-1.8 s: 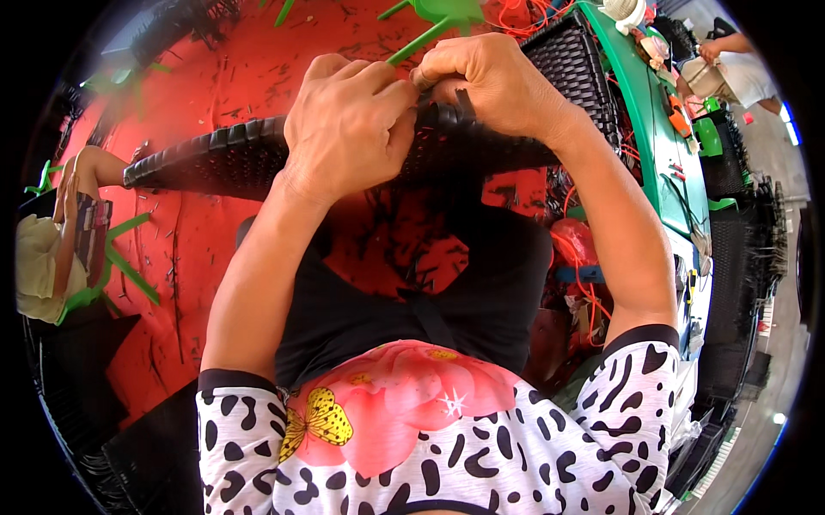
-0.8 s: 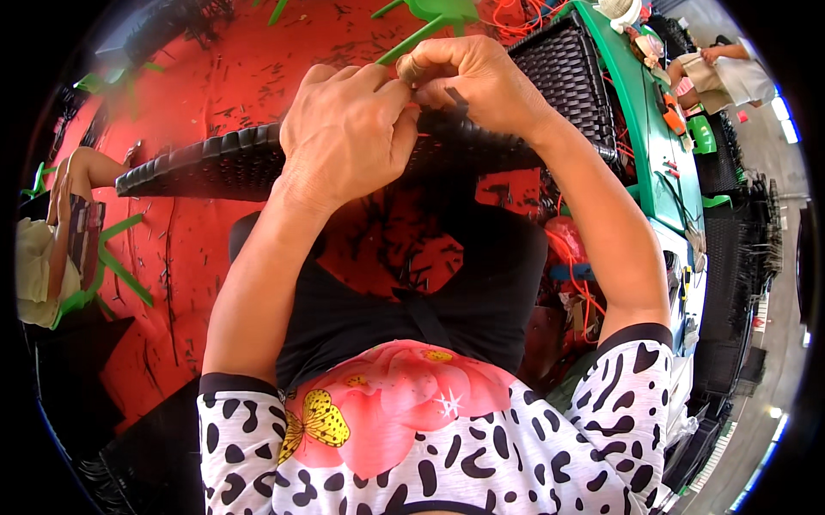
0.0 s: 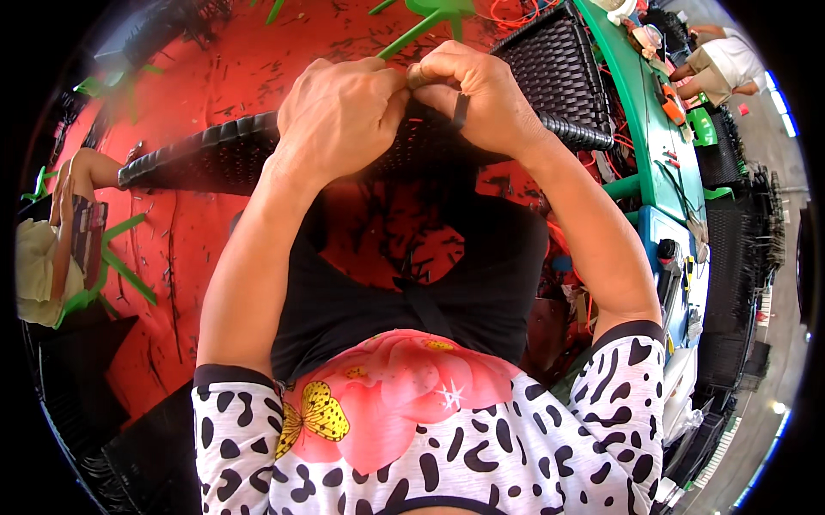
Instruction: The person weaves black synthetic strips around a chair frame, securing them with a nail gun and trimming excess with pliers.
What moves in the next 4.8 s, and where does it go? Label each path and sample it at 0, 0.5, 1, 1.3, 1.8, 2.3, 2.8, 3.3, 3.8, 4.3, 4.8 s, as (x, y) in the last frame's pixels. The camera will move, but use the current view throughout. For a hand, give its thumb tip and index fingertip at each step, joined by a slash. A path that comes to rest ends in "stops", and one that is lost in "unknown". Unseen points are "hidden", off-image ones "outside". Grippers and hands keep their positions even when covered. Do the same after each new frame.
black woven chair frame: (380, 148) (377, 146) (366, 155) (375, 155) (375, 160) (379, 166) (387, 164) (377, 160) (370, 143) (375, 143) (380, 144)
black synthetic weaving strip: (460, 111) (436, 132) (443, 172) (466, 90) (482, 117) (467, 148) (487, 121) (492, 121) (483, 90) (481, 113) (489, 105)
left hand: (396, 88)/(391, 83) (396, 77)/(396, 75) (427, 85)/(421, 75) (431, 81)/(419, 77) (426, 91)/(413, 94) (432, 90)/(420, 94) (442, 95)/(431, 95) (450, 106)/(426, 103) (436, 88)/(427, 87) (431, 87)/(431, 74) (427, 93)/(424, 84)
right hand: (421, 92)/(418, 78) (427, 105)/(428, 95) (442, 128)/(440, 121) (447, 110)/(448, 113) (450, 106)/(437, 103) (452, 128)/(445, 111) (461, 137)/(460, 125) (467, 143)/(468, 138) (465, 109)/(458, 92) (465, 116)/(453, 82) (466, 95)/(457, 65)

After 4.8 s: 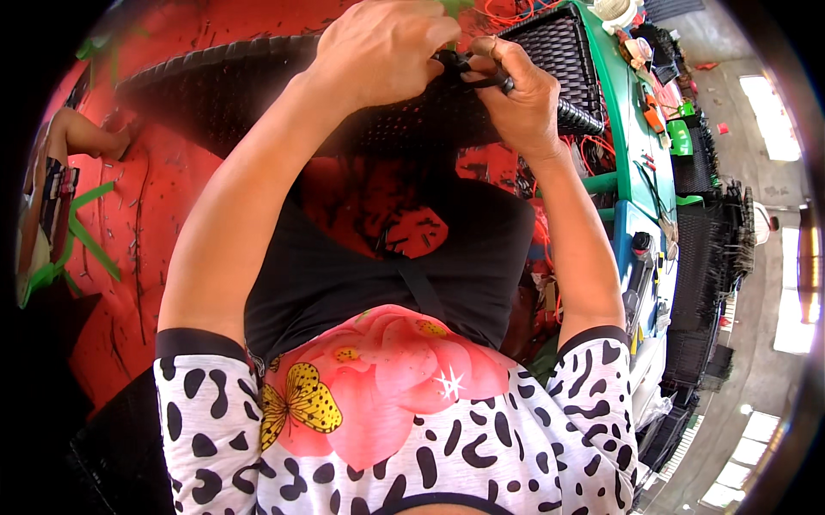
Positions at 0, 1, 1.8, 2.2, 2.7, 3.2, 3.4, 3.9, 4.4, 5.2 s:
black woven chair frame: (376, 111) (368, 100) (366, 115) (372, 123) (383, 131) (388, 128) (376, 122) (363, 163) (360, 177) (365, 170)
black synthetic weaving strip: (496, 82) (488, 99) (491, 101) (476, 149) (495, 101) (472, 112) (464, 105) (459, 223) (450, 260) (465, 259)
left hand: (436, 62)/(435, 52) (418, 66)/(425, 46) (413, 78)/(411, 75) (414, 87)/(413, 74) (419, 122)/(417, 95) (406, 114)/(408, 86) (404, 103)/(406, 71) (397, 155)/(400, 167) (396, 170)/(395, 177) (401, 176)/(407, 183)
right hand: (471, 72)/(468, 39) (458, 73)/(459, 57) (461, 87)/(464, 61) (454, 97)/(449, 61) (460, 80)/(442, 77) (449, 106)/(407, 94) (434, 109)/(413, 87) (433, 168)/(434, 145) (429, 179)/(435, 162) (439, 185)/(438, 156)

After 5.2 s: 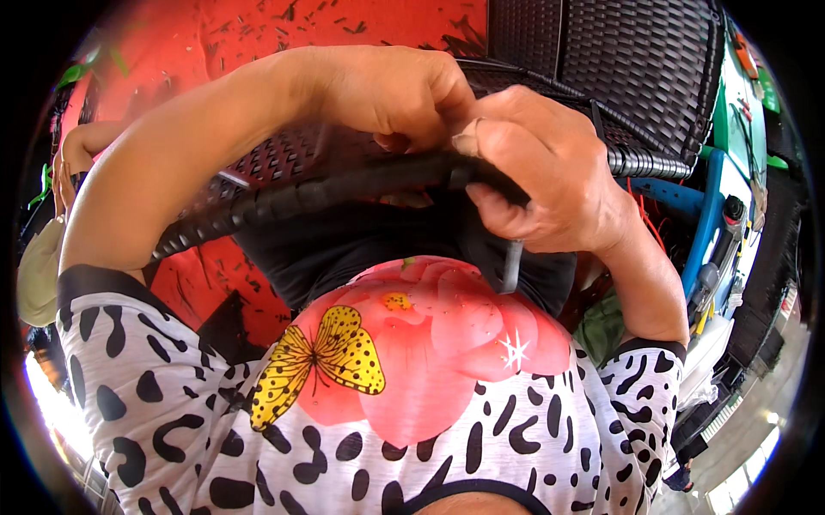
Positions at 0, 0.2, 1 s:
left hand: (436, 157)/(445, 164) (428, 154)/(452, 161) (437, 150)/(479, 139)
right hand: (485, 169)/(472, 146) (487, 164)/(483, 141) (488, 179)/(475, 130)

